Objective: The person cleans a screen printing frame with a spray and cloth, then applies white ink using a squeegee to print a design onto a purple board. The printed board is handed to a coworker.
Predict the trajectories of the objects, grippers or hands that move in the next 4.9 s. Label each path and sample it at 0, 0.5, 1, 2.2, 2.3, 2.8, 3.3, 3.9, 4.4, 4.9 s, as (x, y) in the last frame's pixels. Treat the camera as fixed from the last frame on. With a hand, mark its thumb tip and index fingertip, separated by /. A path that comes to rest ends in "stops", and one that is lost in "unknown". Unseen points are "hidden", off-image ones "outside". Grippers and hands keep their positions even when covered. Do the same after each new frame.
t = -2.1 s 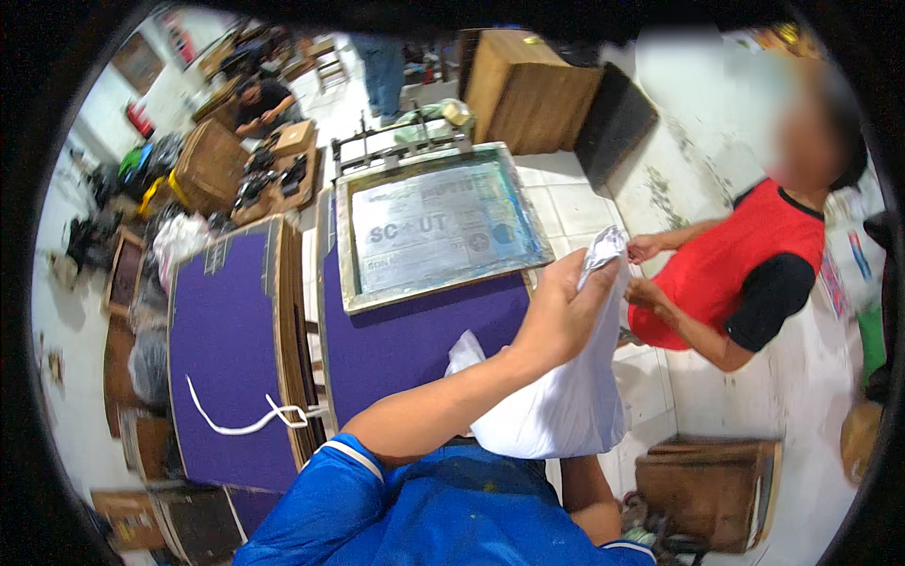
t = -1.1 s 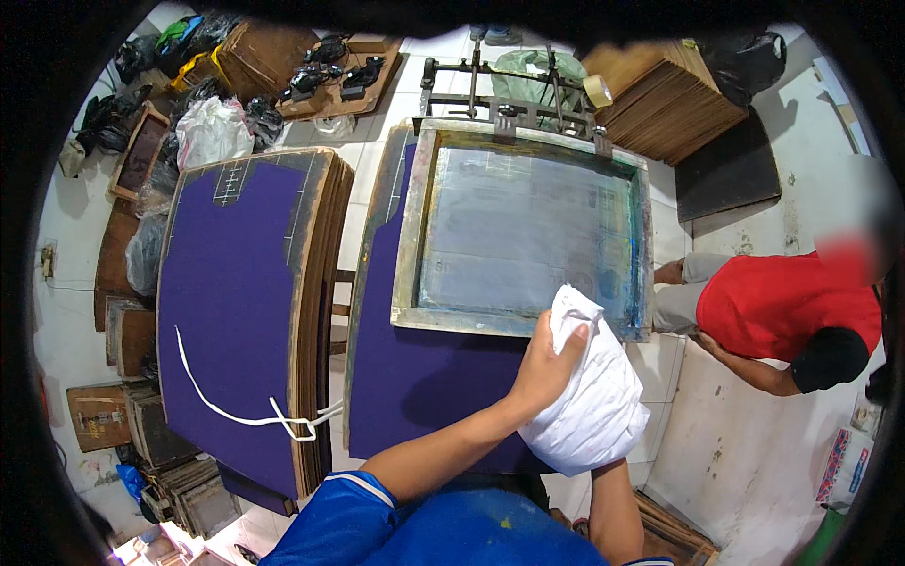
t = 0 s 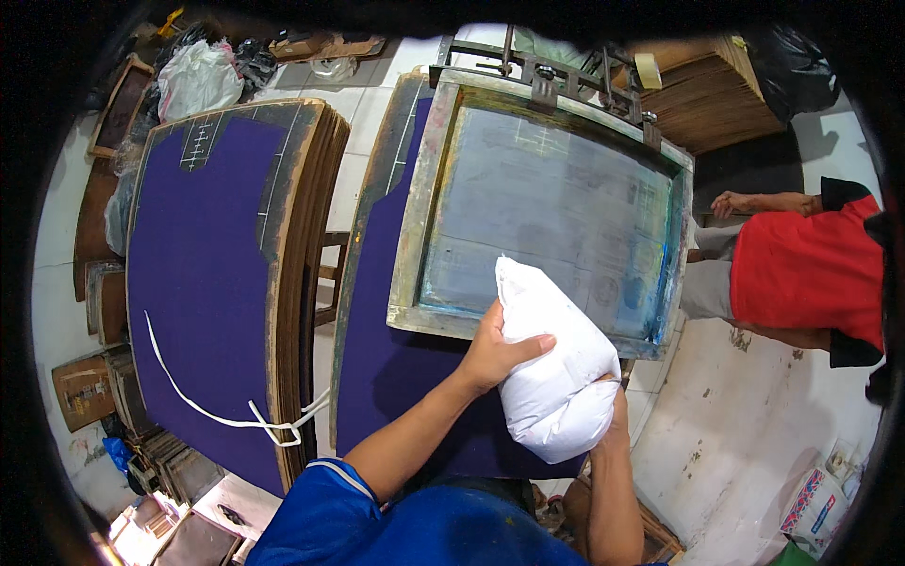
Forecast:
white plastic ink bag: (557, 368) (550, 357) (551, 349) (538, 327) (538, 327) (541, 327) (562, 336) (598, 352) (622, 363) (610, 363)
left hand: (552, 342)/(536, 295) (554, 319)/(536, 295) (552, 307)/(529, 292) (525, 280)/(529, 271) (524, 278)/(530, 270) (519, 276)/(533, 275) (545, 287)/(554, 284) (591, 305)/(593, 303) (624, 317)/(624, 314) (609, 316)/(609, 312)
right hand: (601, 371)/(577, 351) (558, 371)/(563, 337) (559, 365)/(568, 327) (536, 340)/(549, 313) (536, 339)/(548, 313) (535, 335)/(551, 316) (558, 346)/(574, 329) (598, 364)/(611, 348) (629, 375)/(638, 361) (616, 376)/(625, 361)

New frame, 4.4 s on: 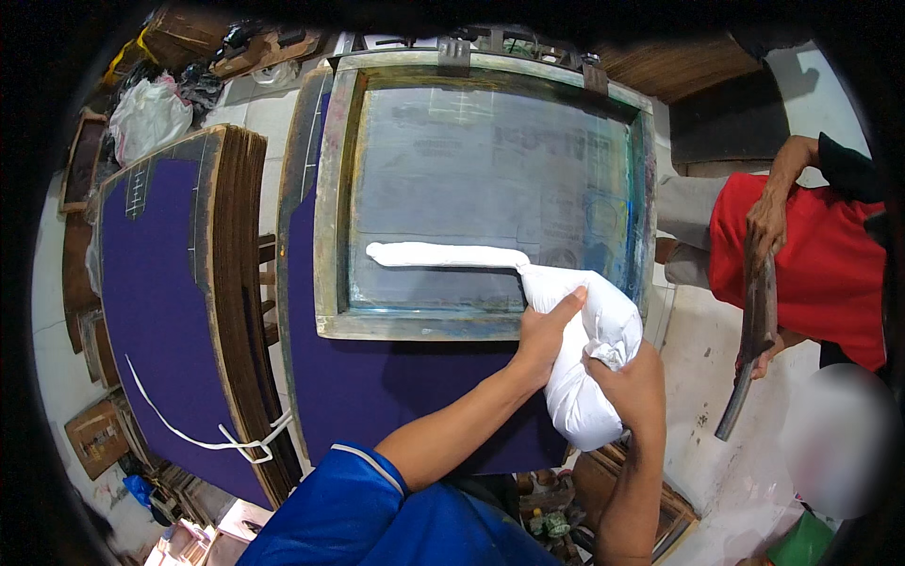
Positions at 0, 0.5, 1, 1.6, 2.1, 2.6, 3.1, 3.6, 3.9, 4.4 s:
white plastic ink bag: (585, 347) (570, 349) (506, 340) (511, 343) (543, 357) (574, 386) (555, 516) (500, 503) (481, 479) (466, 466)
left hand: (582, 293)/(584, 289) (562, 295)/(565, 289) (485, 284)/(494, 275) (495, 290)/(502, 280) (543, 314)/(527, 295) (598, 400)/(551, 333) (563, 545)/(595, 523) (493, 508)/(518, 497) (479, 482)/(498, 476) (464, 469)/(479, 474)
right hand: (594, 360)/(606, 343) (577, 365)/(588, 345) (509, 360)/(524, 331) (515, 367)/(533, 342) (545, 382)/(560, 358) (562, 423)/(588, 379) (518, 502)/(532, 474) (478, 487)/(488, 487) (471, 467)/(475, 463) (456, 451)/(462, 459)

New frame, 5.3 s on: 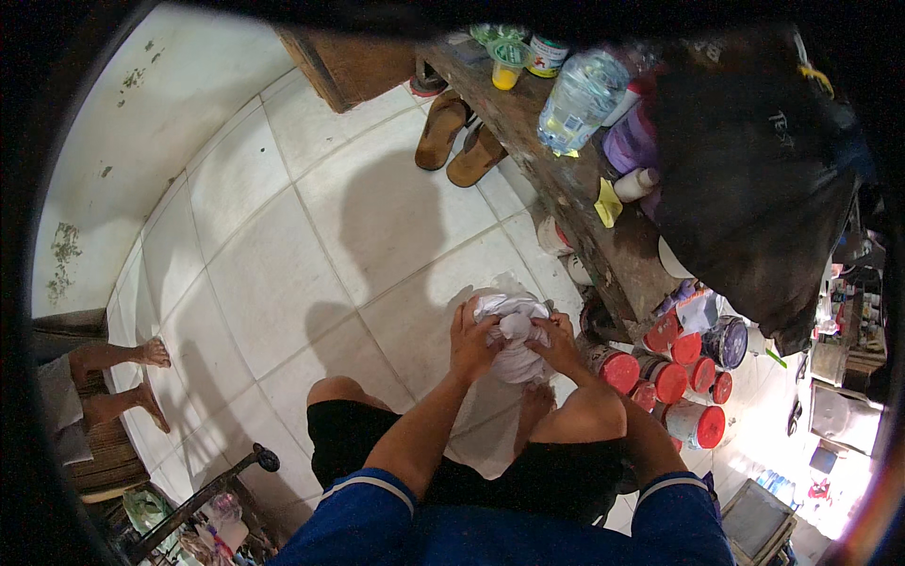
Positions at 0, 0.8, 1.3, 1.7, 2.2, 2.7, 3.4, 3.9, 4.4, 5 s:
white plastic ink bag: (513, 335) (458, 439) hidden hidden hidden hidden hidden hidden hidden hidden
left hand: (501, 343)/(491, 318) outside unknown
right hand: (528, 347)/(535, 321) (435, 441)/(444, 423) unknown

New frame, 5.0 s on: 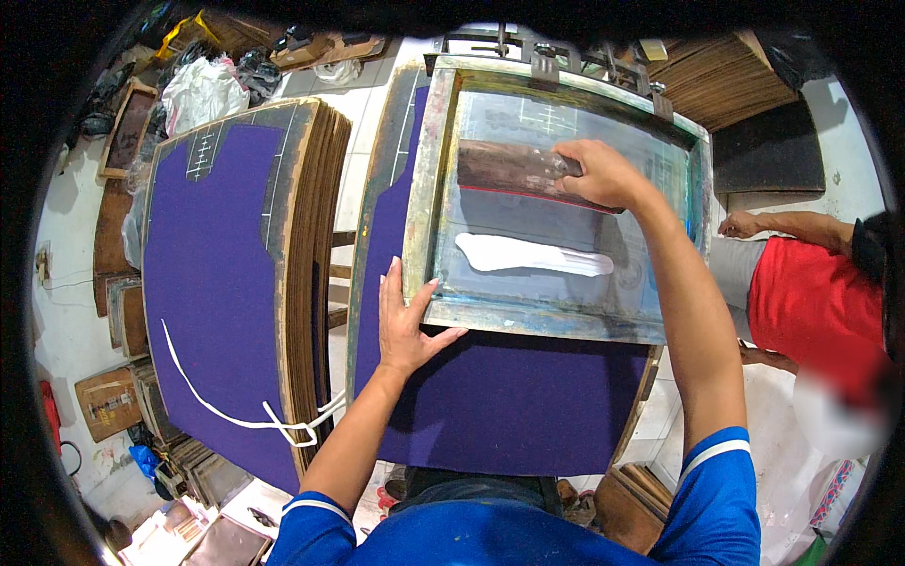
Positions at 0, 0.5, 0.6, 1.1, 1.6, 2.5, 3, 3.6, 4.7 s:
wooden squeegee with red blade: (540, 177) (558, 225) (557, 251) (550, 262) (550, 266) (549, 259) (551, 183) (556, 151) (545, 267)
right hand: (559, 186)/(555, 163) (568, 228)/(558, 211) (569, 258)/(560, 239) (561, 271)/(550, 258) (552, 277)/(546, 261) (550, 270)/(542, 253) (553, 195)/(548, 180) (560, 161)/(553, 152) (543, 278)/(536, 260)

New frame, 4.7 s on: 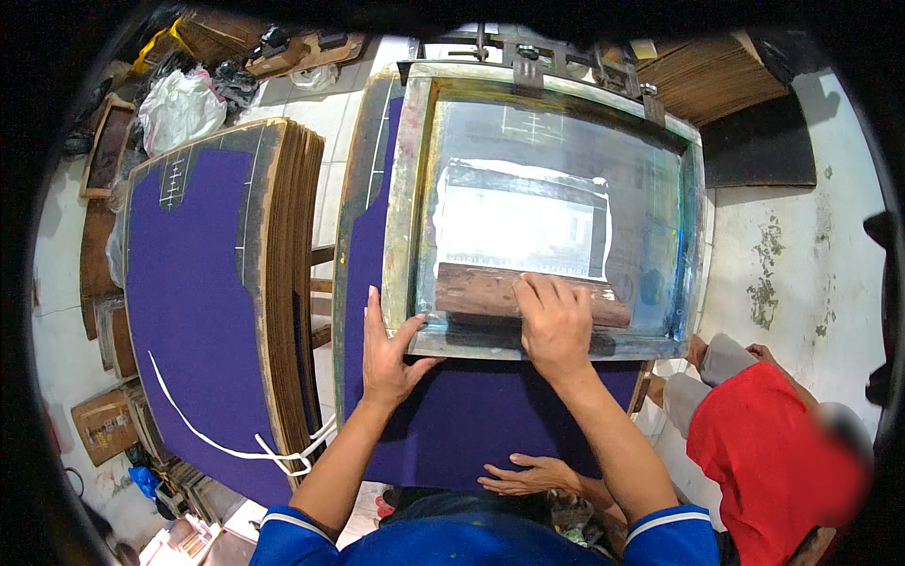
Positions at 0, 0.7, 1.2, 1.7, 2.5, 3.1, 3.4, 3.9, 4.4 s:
wooden squeegee with red blade: (532, 297) (548, 287) (544, 168) (533, 333) hidden hidden outside (669, 123) (515, 326)
screen printing frame: (549, 212) (546, 214) (546, 215) (550, 220) hidden (831, 101) (785, 79) (738, 235) (566, 216)
left hand: (440, 357)/(420, 319) (439, 364)/(421, 330) (438, 365)/(417, 321) (440, 367)/(361, 278) unknown
right hand: (530, 301)/(522, 283) (546, 294)/(542, 279) (542, 173)/(534, 157) (526, 361)/(532, 332) unknown

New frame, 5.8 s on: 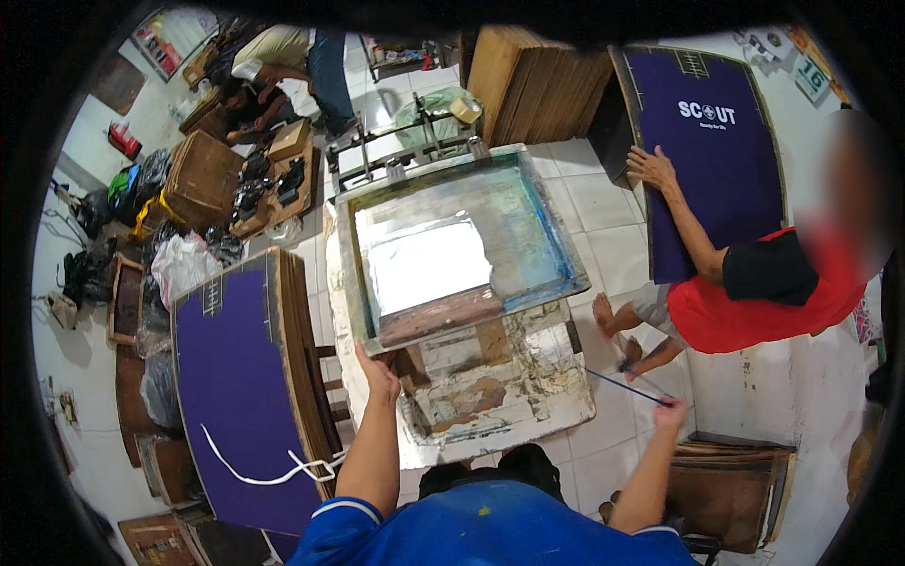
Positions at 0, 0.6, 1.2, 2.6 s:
screen printing frame: (457, 248) (456, 248) (462, 259) (634, 363)
metal support arm with wheel: (625, 386) (589, 371) (508, 362) (612, 438)
left hand: (355, 342)/(373, 334) (356, 343)/(371, 334) (350, 333)/(380, 335) (603, 492)/(601, 476)
right hand: (684, 396)/(676, 401) (607, 373)/(611, 363) (527, 387)/(544, 368) outside

